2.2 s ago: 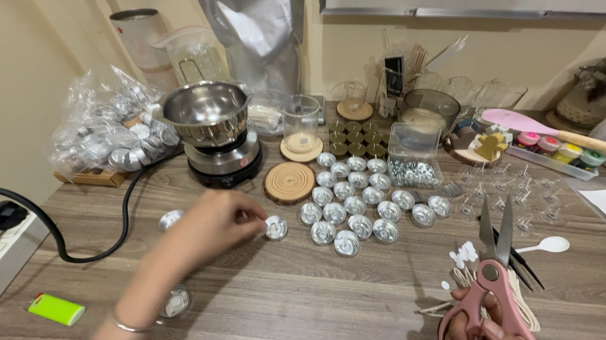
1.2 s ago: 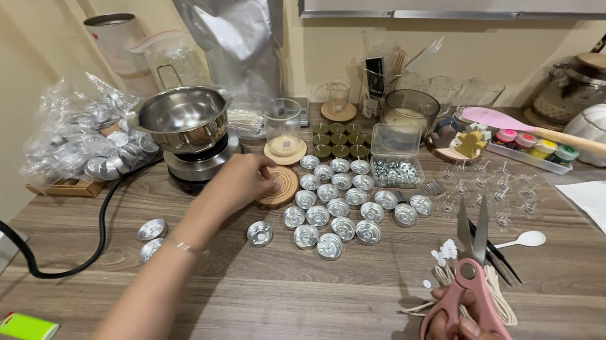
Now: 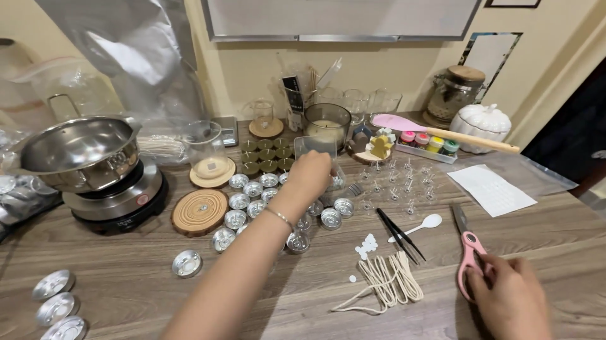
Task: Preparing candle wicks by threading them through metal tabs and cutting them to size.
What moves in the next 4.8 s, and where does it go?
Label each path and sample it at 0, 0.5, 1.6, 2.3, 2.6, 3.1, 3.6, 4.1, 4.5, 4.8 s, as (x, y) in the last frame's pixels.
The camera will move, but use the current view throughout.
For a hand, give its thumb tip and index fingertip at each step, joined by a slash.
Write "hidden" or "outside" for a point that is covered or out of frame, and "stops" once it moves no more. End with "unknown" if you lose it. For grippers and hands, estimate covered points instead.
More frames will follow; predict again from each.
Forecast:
bundle of white wick string: (390, 280) (390, 280) (386, 283) (396, 270) (397, 267) (393, 267) (392, 267) (394, 264) (378, 291) (395, 266)
metal wick tab: hidden hidden (290, 211) (301, 225) (303, 226) (301, 228) (304, 230) stops
left hand: (327, 179)/(333, 173) (318, 180)/(321, 180) (281, 208)/(285, 210) (295, 231)/(297, 228) (297, 237)/(298, 233) (295, 235)/(297, 230) (298, 243)/(301, 234) stops
right hand: (470, 272)/(487, 257) (390, 274)/(379, 260) (330, 205)/(320, 210) (307, 233)/(309, 235) (310, 233)/(313, 233) (308, 237)/(309, 229) (310, 235)/(311, 228) (313, 235)/(312, 231) (314, 236)/(312, 244) (314, 239)/(318, 229)

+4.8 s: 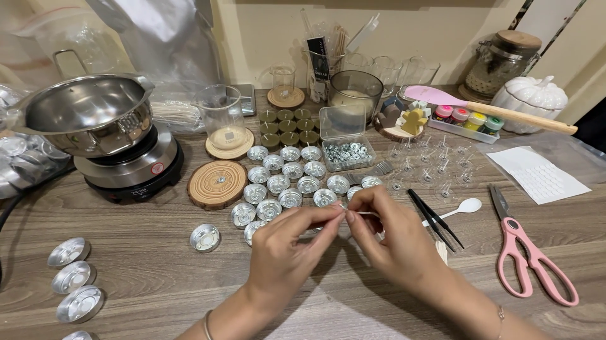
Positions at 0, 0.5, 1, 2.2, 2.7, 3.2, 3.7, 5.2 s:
pink-handled scissors: (513, 229) (513, 229) (513, 229) (513, 229) (513, 229) (513, 229) (513, 229) (392, 222)
bundle of white wick string: (440, 253) (439, 255) (443, 261) (423, 285) (423, 286) (421, 286) (431, 269) (403, 296)
metal wick tab: (344, 209) (342, 208) (343, 209) (344, 213) (343, 215) (342, 213) (350, 219) (364, 235)
left hand: (337, 222)/(337, 213) (336, 221)/(336, 209) (336, 221)/(337, 210) (336, 222)/(335, 213) (337, 223)/(336, 216) (334, 225)/(334, 214) (341, 227)/(343, 219) (355, 243)/(353, 236)
right hand: (349, 218)/(354, 207) (349, 218)/(344, 210) (350, 215)/(344, 209) (354, 219)/(348, 208) (352, 220)/(347, 210) (348, 215)/(344, 209) (531, 262)/(555, 248) (373, 242)/(377, 200)

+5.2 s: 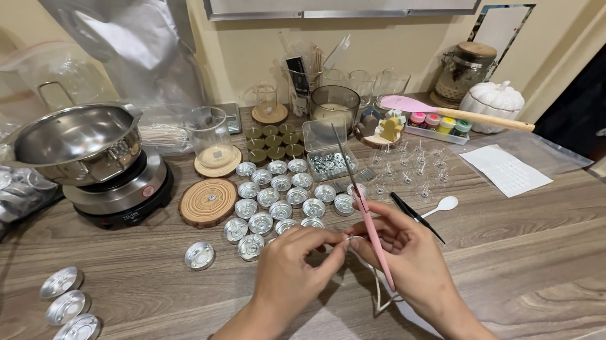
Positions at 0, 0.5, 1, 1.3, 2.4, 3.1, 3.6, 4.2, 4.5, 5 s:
pink-handled scissors: (369, 225) (365, 216) (394, 214) (388, 302) (365, 281) (364, 271) (361, 267) (364, 263) (372, 257) (370, 254)
bundle of white wick string: (386, 293) (379, 294) (389, 278) (408, 267) (413, 267) (412, 267) (410, 266) stops
metal wick tab: (347, 239) (347, 240) (339, 233) (332, 224) (332, 224) (336, 226) (338, 230) (341, 229) (289, 197) (242, 200)
left hand: (340, 247)/(337, 241) (339, 249)/(336, 246) (332, 244)/(331, 237) (325, 236)/(323, 233) (326, 235)/(327, 228) (330, 237)/(333, 229) (332, 241)/(335, 232) (333, 240)/(336, 233) (285, 208)/(286, 199) (179, 205)/(173, 201)
right hand: (356, 245)/(357, 206) (354, 247)/(357, 206) (378, 251)/(385, 221) (398, 304)/(385, 290) (364, 315)/(365, 301) (366, 307)/(361, 285) (362, 306)/(353, 277) (364, 302)/(359, 274) (386, 291)/(360, 286) (376, 280)/(370, 252)

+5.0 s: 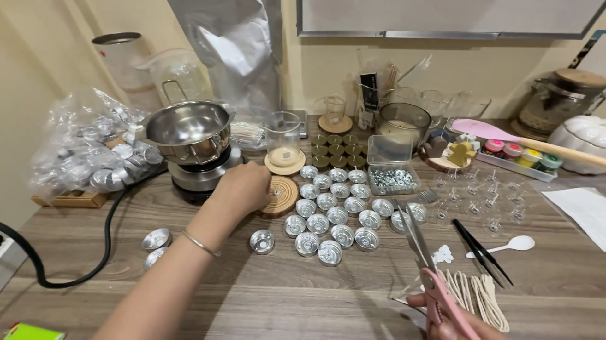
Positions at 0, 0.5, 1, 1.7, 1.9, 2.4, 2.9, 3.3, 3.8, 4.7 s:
pink-handled scissors: (432, 282) (446, 287) (574, 263) (587, 279) stops
bundle of white wick string: (471, 297) (471, 297) (471, 297) (471, 297) (471, 297) (454, 297) (485, 305) stops
metal wick tab: (312, 202) (277, 198) stops
black tweezers: (480, 250) (480, 250) (480, 250) (480, 250) (480, 250) (480, 250) (587, 231) (583, 236) outside outside
white plastic spoon: (507, 246) (507, 246) (507, 246) (507, 246) (507, 246) (507, 246) (576, 240) outside outside outside
left hand: (263, 194)/(260, 191) (266, 199)/(264, 186) (316, 248)/(313, 230) (384, 240)/(383, 241) (393, 201)/(392, 202) (394, 186)/(391, 183) (503, 238)/(507, 234) (505, 237)/(511, 226) outside/(598, 222) (524, 169)/(520, 156)
right hand: (434, 311)/(430, 281) (452, 308)/(438, 303) (561, 303)/(596, 293) (530, 282)/(533, 270) (447, 288)/(449, 262) (464, 293)/(446, 272) (572, 271)/(557, 259) outside outside (579, 252)/(584, 242)

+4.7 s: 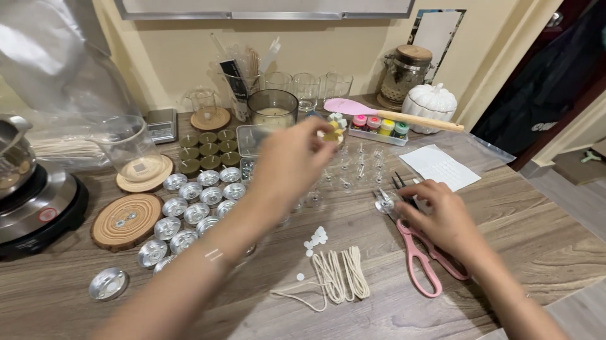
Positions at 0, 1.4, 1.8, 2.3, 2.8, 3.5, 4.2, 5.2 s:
bundle of white wick string: (340, 275) (340, 275) (341, 268) (331, 275) (337, 268) (342, 276) (354, 281) (362, 275)
black tweezers: (402, 185) (402, 202) stops
left hand: (333, 143)/(330, 130) (195, 167)/(200, 163) (151, 183)/(144, 186) (219, 212)/(225, 196) (272, 231)/(281, 212) (260, 221)/(263, 200) (266, 229)/(264, 227) (251, 163)/(255, 160)
right hand: (399, 204)/(403, 194) (335, 226)/(330, 216) (295, 304)/(297, 289) (270, 250)/(267, 241) (304, 208)/(294, 211) (288, 224)/(282, 230) (284, 224)/(282, 224) (303, 195)/(302, 200)

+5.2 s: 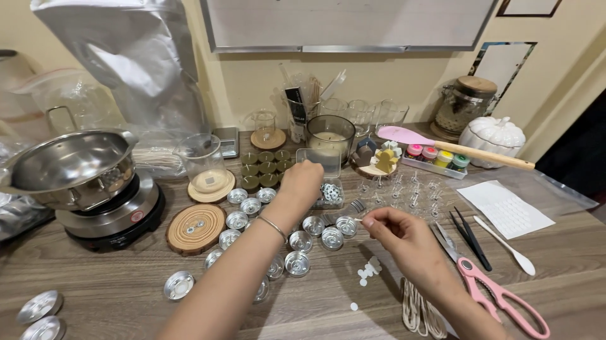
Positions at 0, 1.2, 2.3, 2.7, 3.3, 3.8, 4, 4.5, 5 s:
left hand: (309, 183)/(313, 180) (300, 274)/(310, 264) (304, 280)/(308, 262) (307, 286)/(311, 265) (301, 281)/(304, 257) (305, 283)/(309, 268) stops
right hand: (367, 221)/(364, 226) (321, 277)/(320, 266) (317, 275)/(319, 264) (322, 273)/(318, 280) (323, 276)/(320, 264) (322, 276)/(320, 266) (320, 277)/(313, 278) (321, 282)/(320, 269) (322, 281)/(320, 271)

